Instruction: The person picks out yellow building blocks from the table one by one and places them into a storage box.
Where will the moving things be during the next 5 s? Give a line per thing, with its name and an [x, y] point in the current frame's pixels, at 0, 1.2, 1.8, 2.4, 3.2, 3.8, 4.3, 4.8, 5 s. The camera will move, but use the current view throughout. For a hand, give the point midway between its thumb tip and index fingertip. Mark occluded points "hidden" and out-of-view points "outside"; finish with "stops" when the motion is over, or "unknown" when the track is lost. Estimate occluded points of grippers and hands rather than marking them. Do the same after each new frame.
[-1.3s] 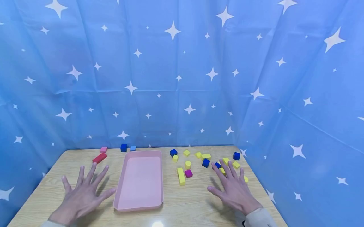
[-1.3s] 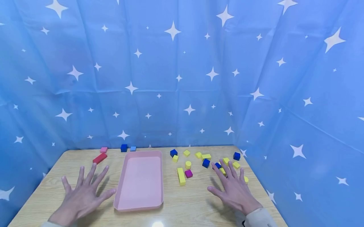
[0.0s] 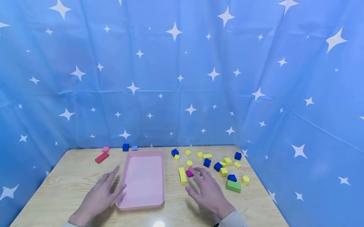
pink plastic tray: [142, 180] [148, 184] [151, 195] [152, 195] [154, 192] stops
yellow cylinder block: [245, 180] [245, 180] [245, 180] [245, 180] [244, 180] [244, 179] [244, 175] [220, 168] [207, 169]
left hand: [127, 175] [133, 184] [137, 184] [139, 183] [138, 183] [140, 180] stops
right hand: [192, 177] [173, 186] [176, 196] [187, 190] [241, 169] [246, 176] [246, 173] [223, 168] [208, 168]

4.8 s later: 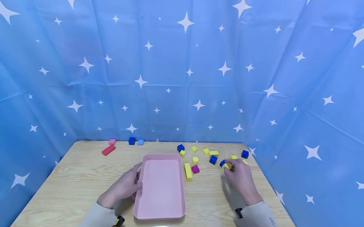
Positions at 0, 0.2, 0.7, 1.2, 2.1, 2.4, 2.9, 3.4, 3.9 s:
yellow cylinder block: [227, 166] [214, 166] [180, 176] [168, 187] stops
right hand: [229, 166] [215, 166] [180, 177] [168, 191] [177, 176] [183, 169] [189, 169] [188, 171] [188, 173]

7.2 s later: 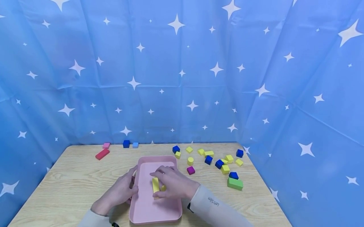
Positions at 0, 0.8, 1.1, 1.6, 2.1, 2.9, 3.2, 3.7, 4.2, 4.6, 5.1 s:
yellow cylinder block: [191, 161] [191, 161] [191, 161] [191, 161] [191, 161] [191, 161] [190, 160] [190, 160] [189, 159] [187, 158] [180, 158]
right hand: [156, 186] [165, 175] [171, 170] [181, 163] [189, 160] [192, 160] [192, 160] [192, 160] [191, 159] [188, 159] [181, 159]

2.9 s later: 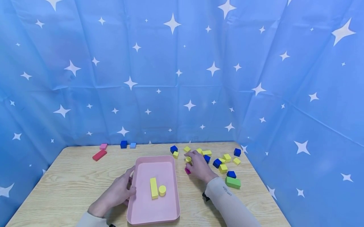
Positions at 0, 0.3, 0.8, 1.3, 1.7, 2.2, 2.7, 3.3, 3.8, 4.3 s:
yellow cylinder block: [188, 160] [188, 160] [188, 159] [187, 159] [184, 158] [178, 158] [171, 163] [166, 172] stops
right hand: [190, 160] [190, 160] [190, 160] [189, 159] [186, 158] [179, 159] [172, 164] [168, 173] [169, 171] [173, 163]

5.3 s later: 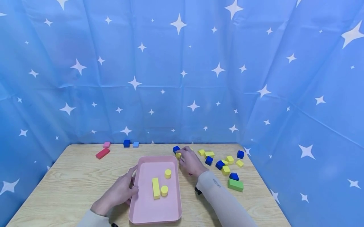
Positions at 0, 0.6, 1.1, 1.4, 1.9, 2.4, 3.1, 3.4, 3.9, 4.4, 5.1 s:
small yellow cube block: [178, 155] [179, 157] [181, 159] [182, 161] [182, 163] [173, 172] [172, 185] [171, 188] stops
right hand: [182, 156] [182, 158] [184, 160] [185, 160] [184, 164] [175, 174] [175, 187] [175, 185] [178, 180] [186, 173] [213, 167]

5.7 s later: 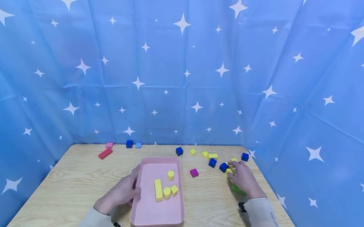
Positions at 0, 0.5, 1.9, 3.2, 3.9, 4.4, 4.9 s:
yellow cube block: [229, 172] [229, 172] [224, 170] [195, 181] [176, 196] [172, 202] [171, 208]
right hand: [232, 169] [230, 170] [224, 171] [195, 183] [176, 202] [173, 208] [174, 206]

